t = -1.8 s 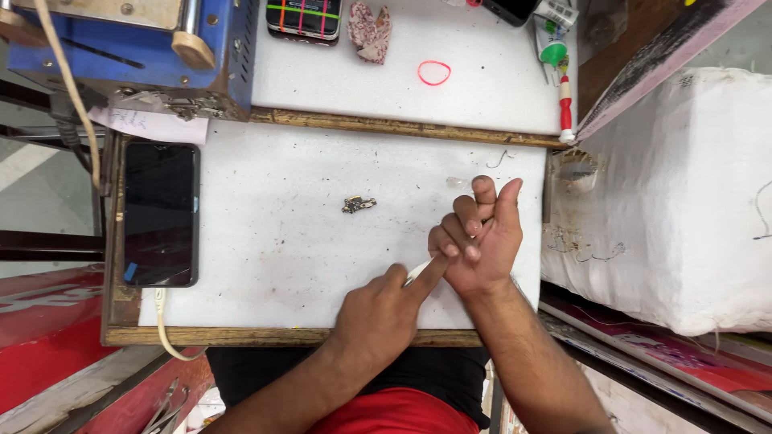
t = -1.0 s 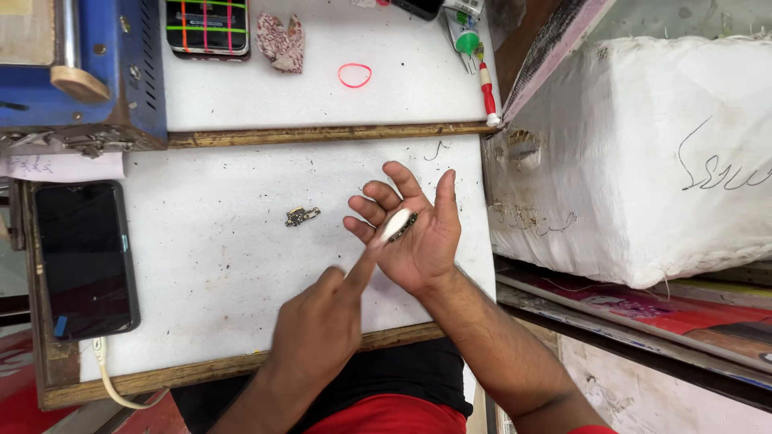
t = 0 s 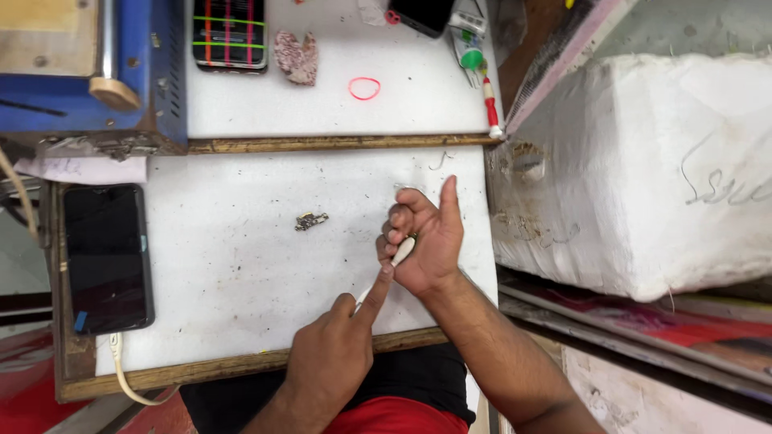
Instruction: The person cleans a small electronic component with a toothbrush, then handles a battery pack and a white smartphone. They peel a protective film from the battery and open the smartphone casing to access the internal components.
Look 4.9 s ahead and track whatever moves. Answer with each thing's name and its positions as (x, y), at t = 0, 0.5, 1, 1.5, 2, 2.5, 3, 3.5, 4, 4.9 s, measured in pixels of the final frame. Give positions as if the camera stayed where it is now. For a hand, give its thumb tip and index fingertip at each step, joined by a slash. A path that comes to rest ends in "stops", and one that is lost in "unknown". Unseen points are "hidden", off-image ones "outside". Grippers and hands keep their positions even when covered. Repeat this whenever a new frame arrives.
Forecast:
white toothbrush: (369, 292) (367, 293) (369, 286) (371, 295) (377, 268) (386, 266) (363, 259) (386, 262) (368, 287) (367, 280)
small dark circuit board: hidden hidden hidden hidden (396, 253) (406, 257) (411, 248) (412, 241) (413, 235) hidden
left hand: (364, 318)/(387, 268) (358, 326)/(382, 276) (369, 310)/(389, 265) (366, 316)/(392, 265) (388, 280)/(374, 249) (404, 277)/(392, 249) (367, 269)/(359, 233) (397, 265)/(386, 253) (363, 306)/(382, 262) (362, 304)/(385, 261)
right hand: (458, 177)/(406, 198) (459, 180)/(412, 193) (448, 181)/(399, 196) (464, 178)/(411, 184) (452, 182)/(398, 189) (455, 188)/(395, 193) (463, 186)/(405, 176) (456, 184)/(400, 190) (462, 187)/(412, 178) (455, 180)/(401, 192)

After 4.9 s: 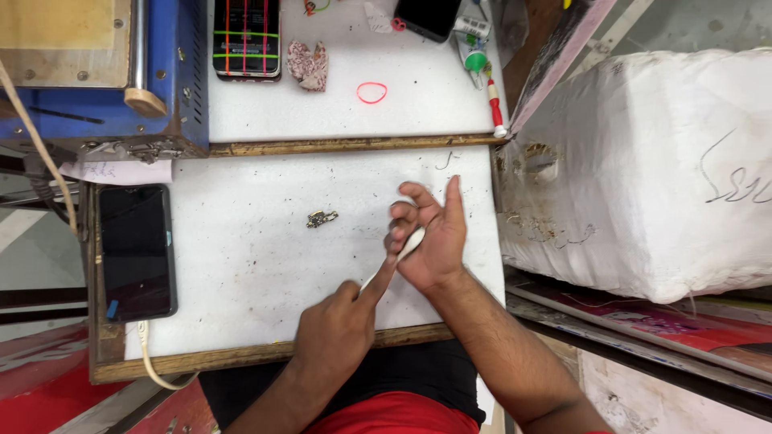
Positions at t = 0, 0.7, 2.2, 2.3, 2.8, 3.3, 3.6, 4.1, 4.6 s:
white toothbrush: (372, 278) (372, 253) (335, 252) (338, 258) (343, 248) (344, 241) stops
small dark circuit board: hidden (403, 240) (374, 231) (375, 230) (376, 223) (378, 217) stops
left hand: (366, 302)/(388, 260) (393, 263)/(376, 241) (338, 259)/(334, 244) (340, 263)/(339, 246) (343, 256)/(340, 243) (344, 250)/(344, 235) (342, 244)/(348, 227) (341, 249)/(344, 228) (343, 253)/(344, 231)
right hand: (459, 182)/(405, 194) (445, 186)/(404, 167) (384, 219)/(365, 220) (385, 219)/(365, 220) (382, 211)/(367, 209) (386, 204)/(370, 203) stops

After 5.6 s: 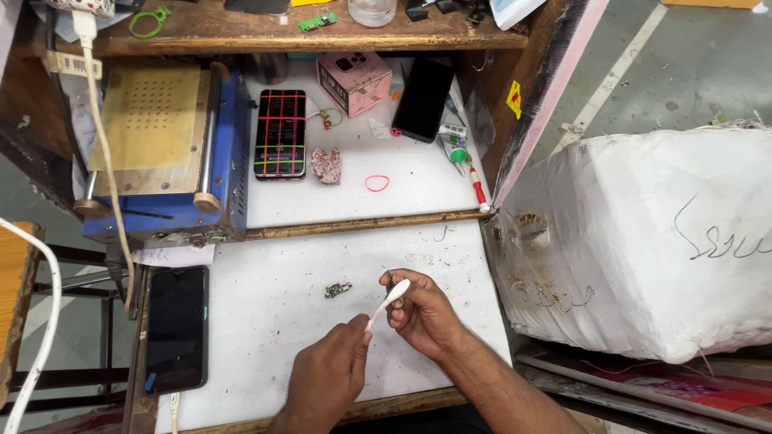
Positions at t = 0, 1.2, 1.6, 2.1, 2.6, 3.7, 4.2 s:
left hand: (366, 333)/(363, 317) (365, 335)/(361, 320) (361, 345)/(364, 333) (367, 343)/(372, 343) (362, 337)/(370, 332) (366, 326)/(365, 322) (371, 331)/(373, 330)

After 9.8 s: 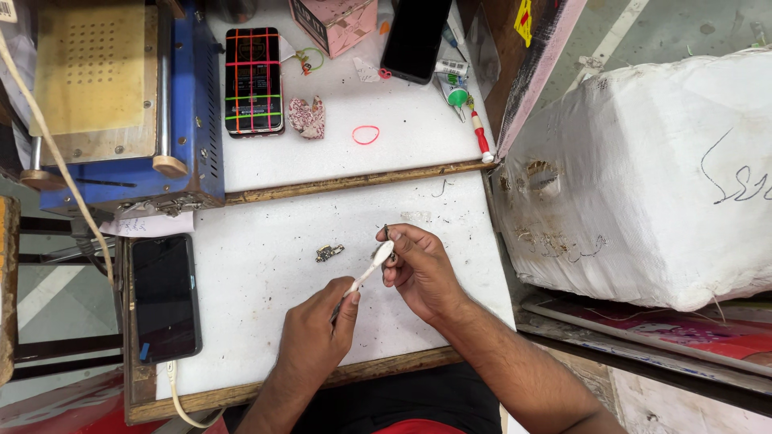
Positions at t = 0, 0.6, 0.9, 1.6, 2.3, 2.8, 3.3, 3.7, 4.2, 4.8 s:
white toothbrush: (353, 287) (358, 296) (358, 287) (359, 283) (329, 282) (324, 243) (343, 239) (266, 256) (327, 340) (327, 340)
small dark circuit board: (390, 248) (390, 246) (388, 254) (383, 254) (397, 242) (393, 253) (382, 244) (371, 259) (384, 255) (381, 241)
small dark circuit board with metal connector: (329, 252) (329, 252) (329, 252) (329, 252) (329, 252) (353, 249) (373, 246) hidden hidden hidden
small green circuit board: hidden hidden hidden hidden hidden hidden outside outside outside (380, 234)
left hand: (357, 294)/(353, 284) (359, 305)/(359, 301) (359, 294)/(361, 297) (363, 289)/(361, 289) (334, 294)/(339, 299) (334, 254)/(321, 251) (359, 246)/(348, 247) (278, 230)/(257, 207) outside (371, 246)/(363, 250)
right hand: (395, 232)/(381, 240) (396, 233)/(382, 240) (394, 238)/(378, 244) (390, 238)/(376, 246) (405, 225)/(394, 234) (393, 228)/(385, 240) (389, 225)/(368, 229) (370, 239)/(363, 244) (378, 232)/(370, 231) (392, 235)/(375, 211)

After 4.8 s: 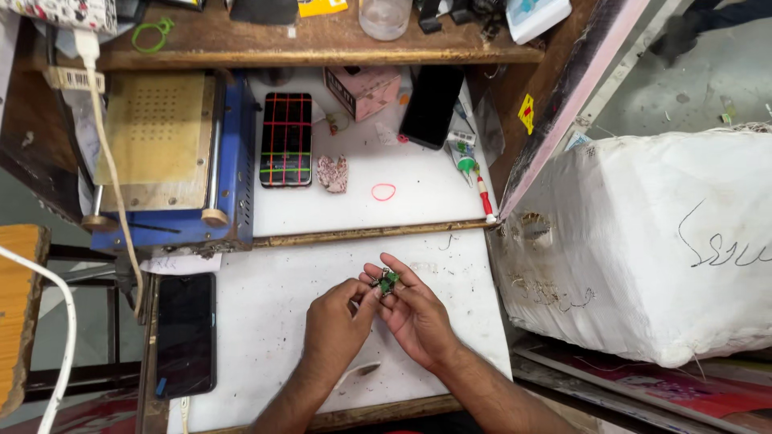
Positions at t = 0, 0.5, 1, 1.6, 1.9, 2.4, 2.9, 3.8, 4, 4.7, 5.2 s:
white toothbrush: (335, 385) (335, 385) (335, 385) (335, 385) (335, 385) (335, 385) (335, 385) (335, 385) (346, 384) (330, 318) (252, 323)
small dark circuit board: (387, 287) hidden hidden (372, 296) (380, 302) (385, 300) (391, 299) (401, 296) (399, 301) hidden hidden
small dark circuit board with metal connector: hidden hidden hidden (368, 299) (376, 306) hidden hidden (399, 299) (398, 303) hidden hidden
small green circuit board: (387, 281) (382, 294) (379, 312) (362, 284) (371, 293) (381, 294) (382, 301) (393, 289) (392, 293) (404, 295) hidden
left hand: (378, 291)/(370, 295) (374, 296)/(384, 293) (366, 307)/(381, 307) (357, 298)/(368, 298) (366, 304)/(376, 298) (370, 303)/(376, 297) (384, 308)/(378, 286) (353, 347)/(343, 331) (330, 394)/(323, 372) (322, 315)/(313, 300) (315, 285)/(307, 274)
right hand: (398, 282)/(383, 258) (381, 310)/(380, 285) (379, 315)/(383, 306) (403, 279)/(387, 266) (384, 307)/(378, 276) (416, 286)/(386, 270) (386, 283)/(371, 265) (415, 270)/(388, 255) (410, 278)/(385, 258) (406, 276)/(402, 259) (386, 194)/(364, 185)

